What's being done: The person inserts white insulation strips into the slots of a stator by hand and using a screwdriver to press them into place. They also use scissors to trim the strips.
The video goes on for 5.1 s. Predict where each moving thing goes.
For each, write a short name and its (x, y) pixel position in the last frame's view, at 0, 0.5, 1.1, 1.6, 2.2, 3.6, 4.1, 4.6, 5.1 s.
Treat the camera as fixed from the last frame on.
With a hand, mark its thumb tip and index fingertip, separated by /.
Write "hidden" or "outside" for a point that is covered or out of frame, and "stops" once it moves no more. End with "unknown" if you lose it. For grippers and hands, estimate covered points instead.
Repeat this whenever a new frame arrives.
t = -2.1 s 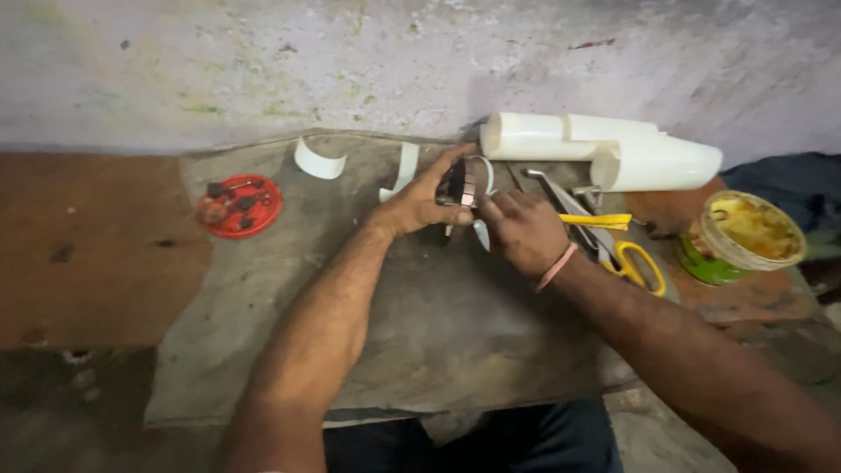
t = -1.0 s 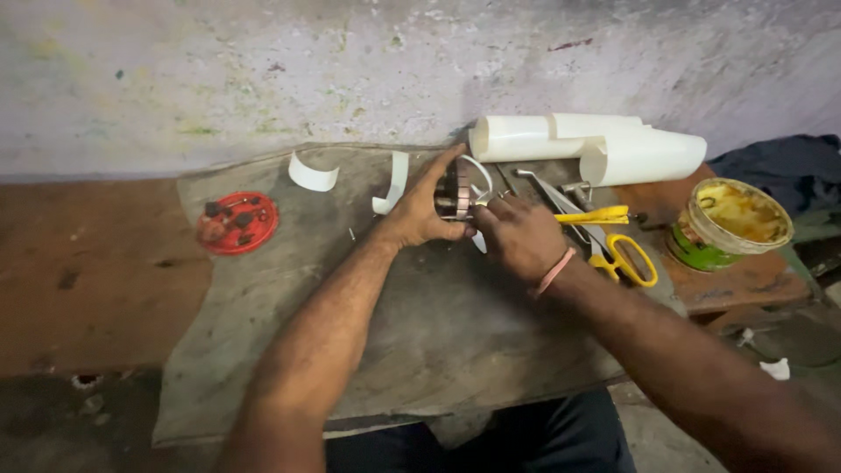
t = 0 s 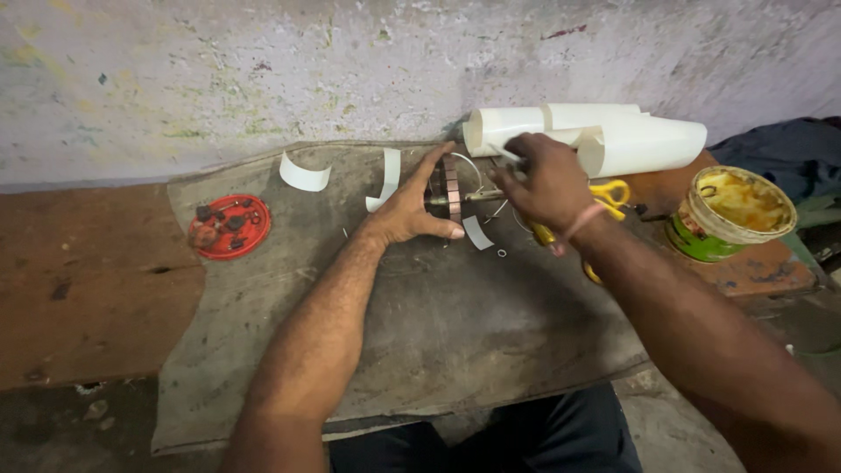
round black slotted stator with shaft: (447, 192) (443, 193) (436, 192) (440, 195) (448, 199) (449, 199) (457, 201) (452, 203) (449, 210)
smaller yellow-handled scissors: (576, 188) (632, 110) (574, 208) (559, 209) (552, 191) (553, 202) (563, 197) (567, 217) (566, 233)
left hand: (457, 237)/(450, 141) (456, 236)/(434, 132) (442, 234)/(444, 140) (446, 239)/(449, 142) (452, 248)/(456, 149) (456, 250)/(458, 148) (463, 251)/(465, 150) (456, 247)/(457, 152) (452, 249)/(461, 161)
right hand: (494, 171)/(506, 148) (581, 68)/(584, 73) (495, 212)/(495, 203) (482, 203)/(481, 199) (473, 201)/(475, 203) (480, 227)/(472, 212) (479, 221)/(474, 207) (474, 233)/(478, 235) (490, 242)/(487, 229)

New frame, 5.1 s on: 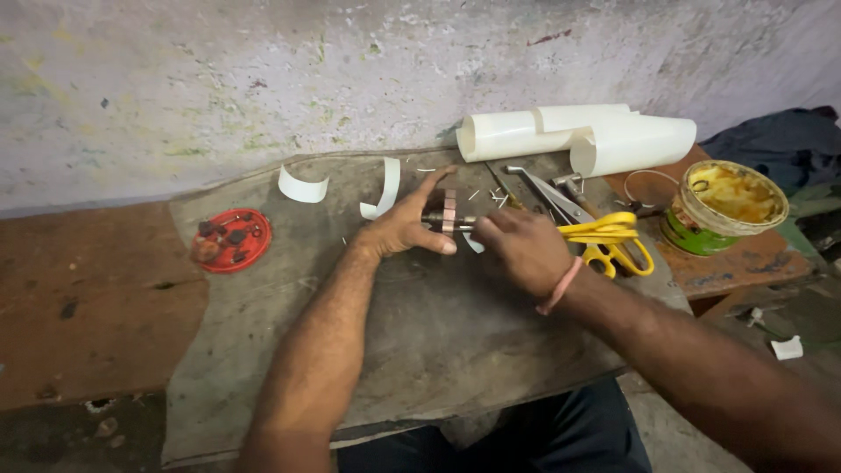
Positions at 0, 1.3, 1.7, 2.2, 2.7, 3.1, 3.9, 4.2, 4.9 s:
smaller yellow-handled scissors: (559, 231) (547, 191) (553, 196) (544, 203) (551, 205) (556, 214) (567, 233) (569, 226) (570, 220)
left hand: (449, 252)/(454, 166) (451, 247)/(452, 162) (453, 246)/(455, 163) (457, 253)/(443, 147) (459, 249)/(451, 151) stops
right hand: (485, 243)/(481, 230) (475, 223)/(462, 205) (471, 212)/(474, 209) (478, 234)/(468, 221) (466, 233)/(461, 225) (470, 235)/(469, 235) (491, 222)/(491, 211) (489, 217)/(488, 209) (491, 209)/(490, 199)

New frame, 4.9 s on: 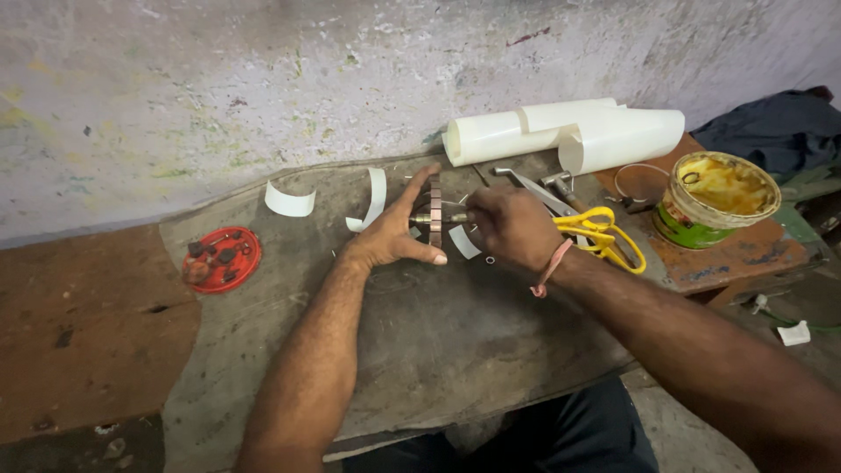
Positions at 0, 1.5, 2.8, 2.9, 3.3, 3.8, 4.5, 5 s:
round black slotted stator with shaft: (432, 214) (427, 215) (422, 197) (426, 197) (441, 198) (458, 212) stops
smaller yellow-handled scissors: (552, 223) (501, 204) (566, 271) (565, 275) (574, 282) (610, 291) (645, 282) (625, 270)
long curved white insulation strip: (376, 200) (376, 200) (376, 200) (376, 200) (376, 200) (376, 200) (378, 217) (383, 209)
left hand: (439, 265)/(433, 163) (440, 264)/(433, 166) (446, 242)/(411, 150) (452, 240)/(413, 148) (468, 243)/(438, 158) (408, 195)/(402, 161) (374, 224)/(370, 217) (376, 229)/(370, 226)
right hand: (472, 216)/(471, 206) (459, 222)/(449, 205) (514, 272)/(509, 260) (508, 282)/(501, 268) (495, 277)/(503, 269) (503, 278)/(509, 269) (523, 289)/(511, 273) (605, 224)/(593, 203)

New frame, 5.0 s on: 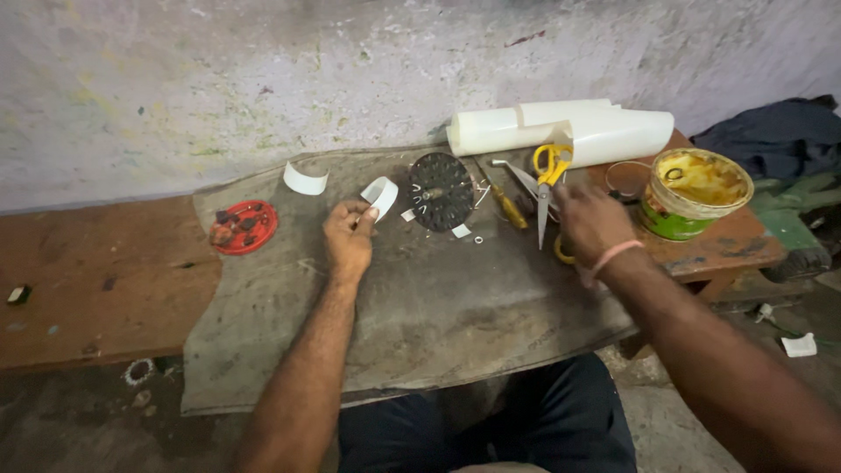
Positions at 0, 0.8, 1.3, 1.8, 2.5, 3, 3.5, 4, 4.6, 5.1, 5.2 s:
large yellow-handled tailor scissors: (562, 221) (564, 268) (563, 245) (508, 209) (502, 212) (503, 211) (502, 210) (504, 210) (503, 207) (525, 198) (537, 203)
long curved white insulation strip: (381, 196) (392, 175) (420, 137) (470, 119) (480, 124) (482, 126) (482, 125) (482, 125) (484, 106) (357, 179) (361, 192)
left hand: (373, 211)/(368, 208) (380, 182)/(380, 178) (404, 146)/(407, 140) (453, 117)/(456, 120) (465, 125)/(465, 129) (465, 127)/(465, 128) (466, 127)/(465, 128) (466, 124)/(466, 128) (452, 112)/(449, 116) (375, 216)/(369, 203) (372, 220)/(367, 211)
right hand: (571, 213)/(563, 196) (587, 281)/(578, 267) (563, 291)/(568, 227) (531, 264)/(511, 215) (513, 258)/(503, 214) (513, 259)/(504, 213) (514, 258)/(504, 215) (519, 258)/(508, 215) (523, 255)/(509, 217) (536, 224)/(540, 211) (544, 235)/(546, 220)

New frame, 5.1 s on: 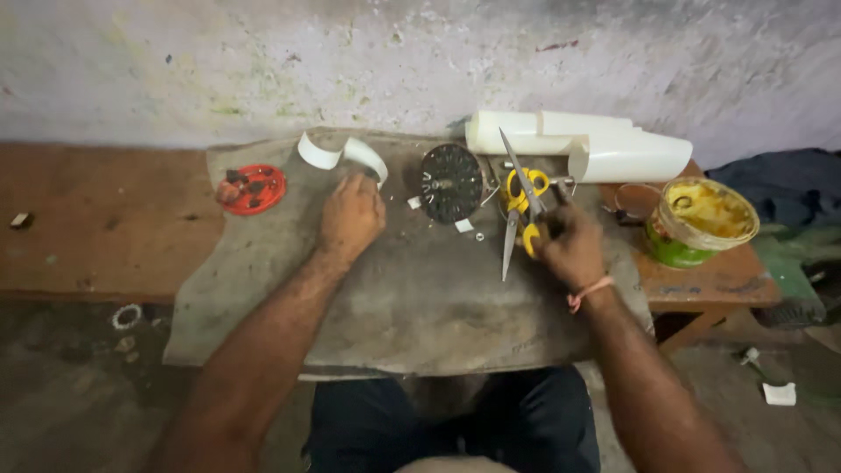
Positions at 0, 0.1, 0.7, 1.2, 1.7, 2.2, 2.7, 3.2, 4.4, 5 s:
smaller yellow-handled scissors: (515, 212) (515, 212) (515, 212) (515, 212) (515, 212) (515, 212) (515, 212) (515, 212) (538, 192) (544, 279)
large yellow-handled tailor scissors: (532, 200) (544, 206) (543, 206) (554, 223) stops
long curved white insulation strip: (368, 155) (369, 168) (355, 184) stops
left hand: (381, 194)/(376, 181) (377, 197)/(373, 188) (442, 249)/(445, 242) (435, 251)/(435, 232) (434, 253)/(435, 244) (431, 255)/(434, 255) (430, 260)/(432, 259) (431, 264)/(434, 261) (443, 263)/(438, 257) (446, 247)/(433, 246)
right hand: (539, 227)/(545, 214) (545, 238)/(550, 224) (559, 244)/(553, 228) (453, 255)/(451, 244) (450, 256)/(447, 252) (451, 257)/(450, 256) (451, 261)/(453, 261) (457, 268)/(454, 263) (549, 180)/(541, 170) (477, 258)/(482, 247)

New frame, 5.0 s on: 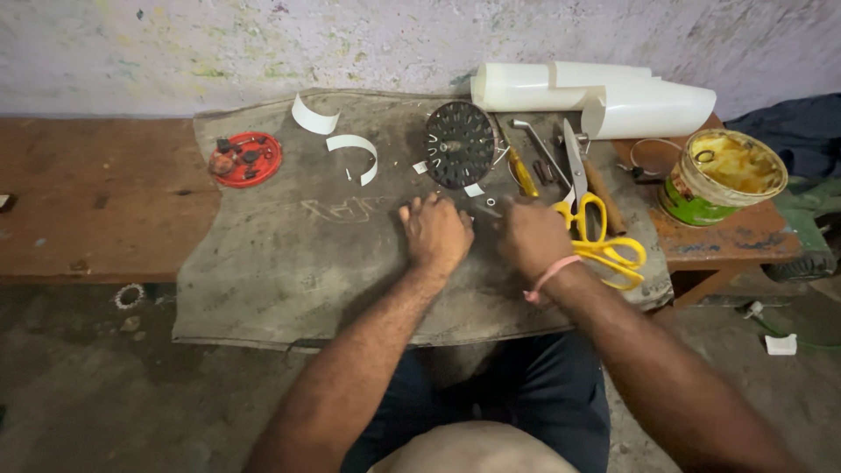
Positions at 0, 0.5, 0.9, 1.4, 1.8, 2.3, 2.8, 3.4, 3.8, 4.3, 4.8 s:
smaller yellow-handled scissors: (565, 243) (560, 243) (558, 241) (551, 235) (545, 223) (543, 225) (543, 221) (533, 213) (536, 213) (538, 220) (540, 222)
small white insulation piece: (466, 227) (469, 226) (473, 222) (462, 221) (461, 224) (462, 223) (457, 209) stops
left hand: (463, 214)/(449, 213) (468, 232)/(461, 230) (462, 216)/(447, 213) (463, 235)/(459, 228) (467, 246)/(460, 232) (466, 245)/(455, 233) (479, 249)/(447, 214) (468, 234)/(447, 208) (435, 225)/(456, 178) (437, 224)/(448, 183) (435, 218)/(446, 190)
right hand: (497, 224)/(502, 212) (485, 222)/(491, 216) (481, 219)/(490, 214) (473, 222)/(475, 212) (475, 221)/(477, 219) (478, 220)/(478, 218) (485, 205)/(478, 192) (477, 212)/(465, 202) (482, 217)/(458, 201) (483, 226)/(459, 209) (485, 234)/(466, 218)

